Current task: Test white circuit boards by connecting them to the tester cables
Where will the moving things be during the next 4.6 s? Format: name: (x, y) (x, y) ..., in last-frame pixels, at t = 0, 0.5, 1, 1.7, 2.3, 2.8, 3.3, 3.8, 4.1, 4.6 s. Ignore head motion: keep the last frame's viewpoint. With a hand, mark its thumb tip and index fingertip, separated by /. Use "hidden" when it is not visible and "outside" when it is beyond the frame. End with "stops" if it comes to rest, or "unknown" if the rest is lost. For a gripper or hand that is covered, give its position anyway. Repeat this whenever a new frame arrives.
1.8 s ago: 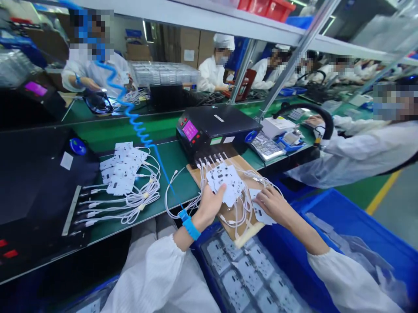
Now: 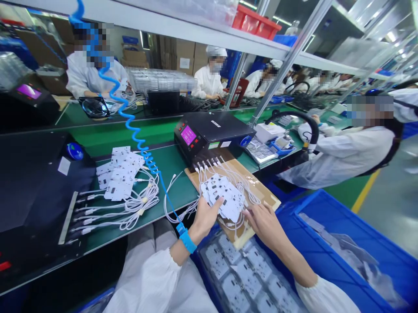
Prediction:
stack of white circuit boards: (222, 197) (223, 193) (219, 263) (224, 275) (242, 241) (243, 242) (264, 265) (264, 267) (263, 268) (260, 264)
left hand: (227, 195)/(220, 185) (227, 192)/(220, 182) (222, 255)/(207, 230) (200, 277)/(190, 259) (189, 268)/(182, 253) (202, 269)/(191, 259) (211, 269)/(198, 260) (215, 268)/(204, 260) (211, 268)/(200, 259) (206, 271)/(197, 262)
right hand: (242, 213)/(245, 214) (249, 204)/(242, 199) (254, 253)/(230, 238) (235, 282)/(229, 273) (247, 235)/(245, 235) (248, 236)/(246, 236) (270, 264)/(270, 262) (264, 262)/(268, 259) (266, 264)/(268, 260) (266, 261)/(264, 260)

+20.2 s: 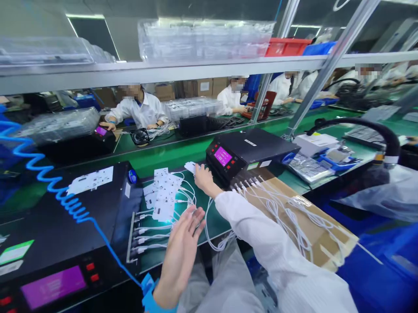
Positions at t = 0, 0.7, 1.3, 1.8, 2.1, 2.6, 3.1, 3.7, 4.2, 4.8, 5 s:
stack of white circuit boards: (191, 168) (193, 172) (190, 168) (199, 226) (184, 209) (182, 196) (185, 190) (186, 192) (186, 192) (190, 192) (193, 196)
white tester cable: (207, 222) (207, 222) (207, 222) (207, 223) (207, 224) (209, 221) (208, 216) (209, 215) (208, 216) (211, 215) (217, 232)
left hand: (189, 213)/(193, 205) (185, 221)/(189, 215) (179, 214)/(185, 210) (197, 224)/(193, 216) (184, 213)/(176, 205) (181, 201)/(174, 193) (186, 195)/(177, 187) (189, 196)/(179, 188) (189, 198)/(178, 188) (191, 197)/(181, 188) (194, 199)/(185, 190)
right hand: (197, 175)/(197, 165) (187, 178)/(197, 168) (187, 175)/(191, 164) (205, 251)/(198, 212) (212, 198)/(219, 206) (209, 198)/(210, 199) (206, 211)/(202, 213) (209, 212)/(205, 211) (209, 214)/(204, 212) (216, 219)/(209, 205) (223, 211)/(219, 201)

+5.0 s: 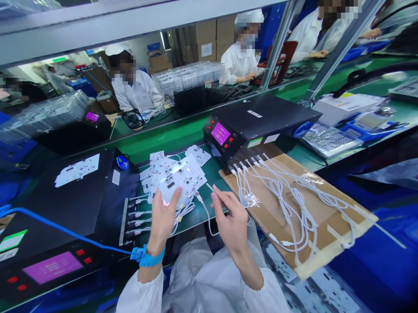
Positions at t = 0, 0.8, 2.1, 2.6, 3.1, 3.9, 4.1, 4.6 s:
stack of white circuit boards: (182, 182) (196, 189) (201, 188) (202, 183) (194, 175) (198, 180) (217, 189) (244, 201)
white tester cable: (208, 217) (212, 229) (223, 240) (215, 221) (211, 219) (217, 217) (216, 223) (216, 223)
white circuit board: hidden hidden hidden hidden (208, 185) (223, 183) stops
left hand: (181, 186)/(174, 175) (197, 194)/(195, 182) (204, 193)/(200, 181) (200, 185)/(197, 179) (192, 176)/(194, 176) (193, 186)/(194, 181) (209, 192)/(209, 186) (241, 203)/(231, 193)
right hand: (214, 197)/(209, 186) (210, 186)/(207, 183) (211, 180)/(206, 181) (215, 178)/(212, 175) (218, 177)/(214, 175) (226, 200)/(222, 190) (301, 244)/(275, 230) (302, 240)/(291, 238)

